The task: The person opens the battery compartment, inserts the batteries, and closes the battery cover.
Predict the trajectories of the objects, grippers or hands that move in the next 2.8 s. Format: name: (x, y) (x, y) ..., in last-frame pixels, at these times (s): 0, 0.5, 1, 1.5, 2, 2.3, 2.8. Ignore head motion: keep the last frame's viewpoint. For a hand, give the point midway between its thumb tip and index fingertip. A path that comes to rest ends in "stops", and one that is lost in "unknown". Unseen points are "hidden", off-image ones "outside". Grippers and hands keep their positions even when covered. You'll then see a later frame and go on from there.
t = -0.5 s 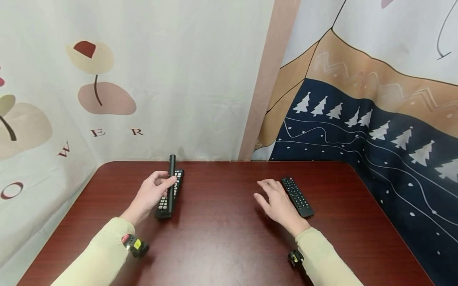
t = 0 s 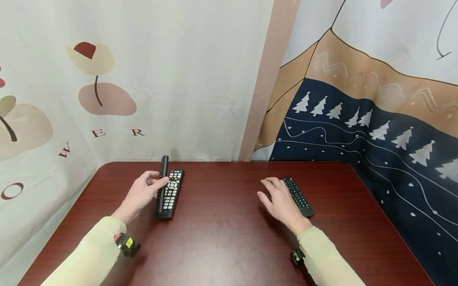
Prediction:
slim black remote control: (162, 185) (156, 188) (152, 191) (150, 194) stops
left hand: (158, 176) (152, 179) (148, 183) (145, 187) (145, 190) stops
right hand: (254, 187) (255, 187) (257, 186) (258, 185) (262, 183) stops

